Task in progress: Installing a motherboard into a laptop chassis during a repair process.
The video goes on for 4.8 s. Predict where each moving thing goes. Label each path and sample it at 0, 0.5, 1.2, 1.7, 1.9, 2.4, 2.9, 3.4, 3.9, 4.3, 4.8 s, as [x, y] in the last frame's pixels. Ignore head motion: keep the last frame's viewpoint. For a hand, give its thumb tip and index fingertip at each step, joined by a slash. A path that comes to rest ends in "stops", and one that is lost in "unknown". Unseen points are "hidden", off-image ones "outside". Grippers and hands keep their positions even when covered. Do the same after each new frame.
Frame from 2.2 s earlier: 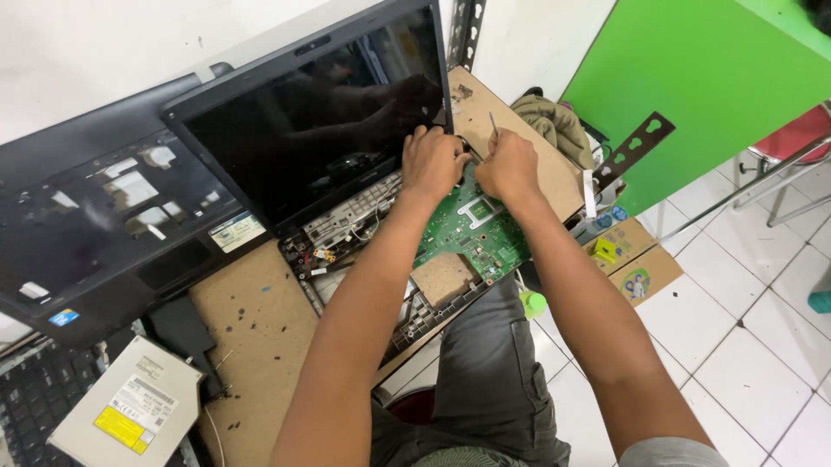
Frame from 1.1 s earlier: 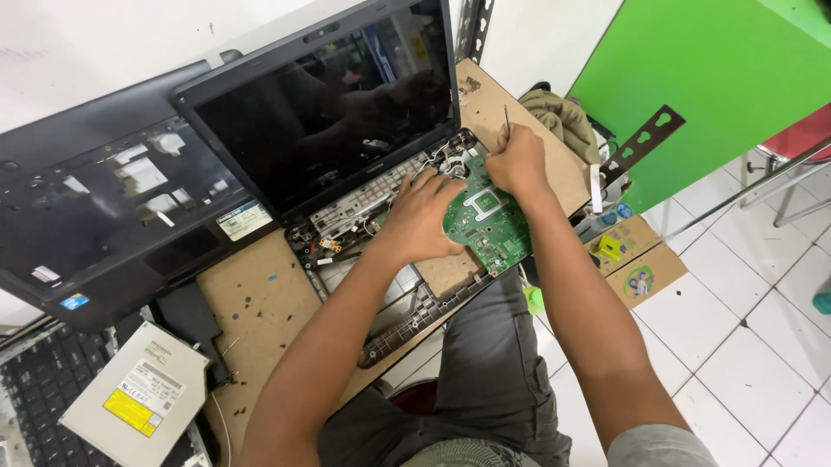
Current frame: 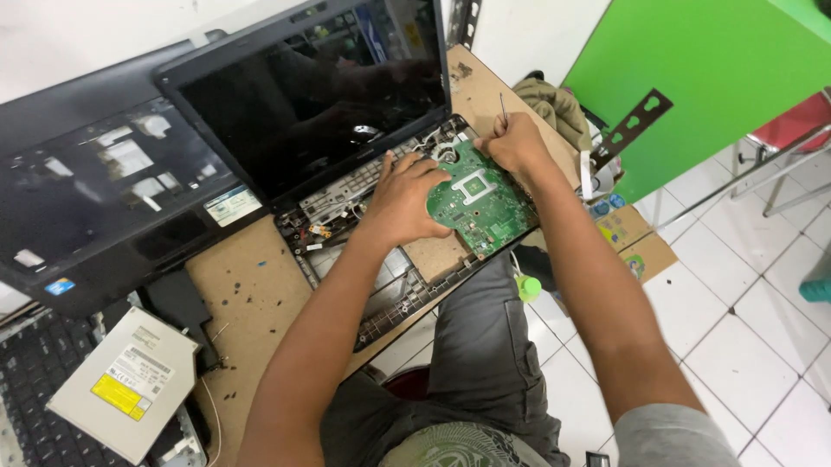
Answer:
thin screwdriver: [504, 114] [578, 192] [564, 201] [561, 194] [558, 197] [553, 204] [552, 206] [545, 208] [545, 204] [540, 194] [545, 191]
left hand: [449, 231]/[449, 180] [448, 235]/[457, 189] [445, 241]/[458, 192] [450, 231]/[456, 178] [498, 175]/[491, 144] [501, 171]/[488, 145] [503, 173]/[482, 144] [502, 174]/[483, 142] [478, 177]/[474, 140] [440, 188]/[453, 164] [456, 181]/[439, 159]
right hand: [482, 146]/[503, 143] [536, 210]/[567, 213] [528, 213]/[554, 219] [529, 196]/[553, 210] [526, 197]/[547, 212] [531, 197]/[546, 217] [529, 195]/[545, 214] [520, 199]/[542, 213] [522, 194]/[543, 211] [516, 189]/[537, 205] [519, 188]/[541, 202]

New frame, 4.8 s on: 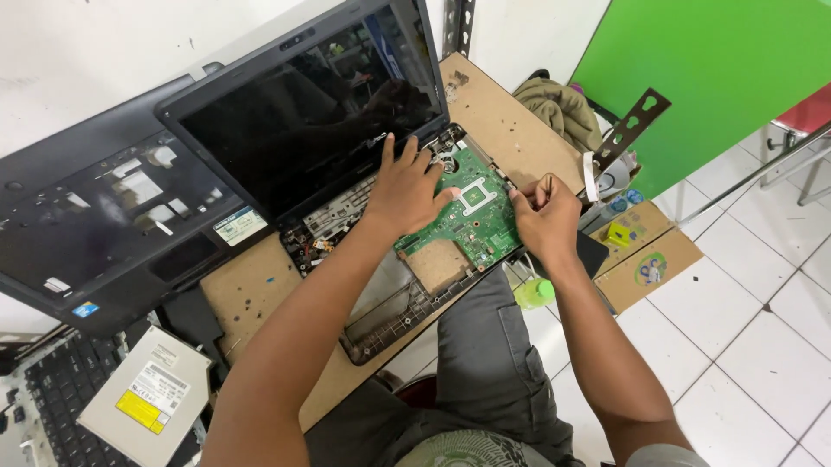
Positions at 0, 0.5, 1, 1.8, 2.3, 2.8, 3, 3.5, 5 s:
left hand: [453, 190]/[437, 167] [451, 187]/[435, 166] [445, 191]/[437, 167] [451, 139]/[458, 140] [457, 139]/[449, 144] [479, 147]/[457, 135] [478, 149]/[455, 131] [482, 145]/[452, 125] [512, 177]/[493, 149]

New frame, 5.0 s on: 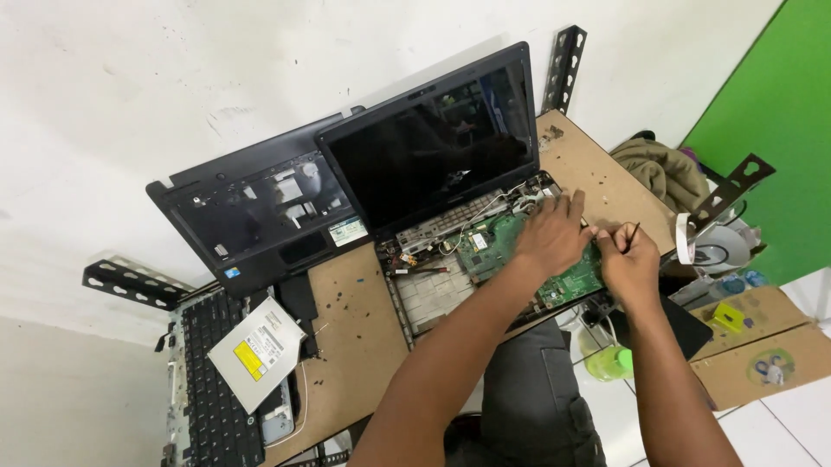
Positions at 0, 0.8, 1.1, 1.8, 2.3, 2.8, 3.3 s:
thin screwdriver: [630, 241] [626, 237] [631, 237] [634, 228] stops
left hand: [594, 224]/[579, 196] [545, 227]/[533, 212] [553, 238]/[536, 214] [582, 292]/[559, 212] [603, 299]/[567, 215] stops
right hand: [610, 232]/[619, 250] [607, 234]/[615, 247] [605, 235]/[620, 246] [601, 247]/[626, 246] [601, 248]/[627, 244] [605, 248]/[631, 242] [604, 242]/[630, 239]

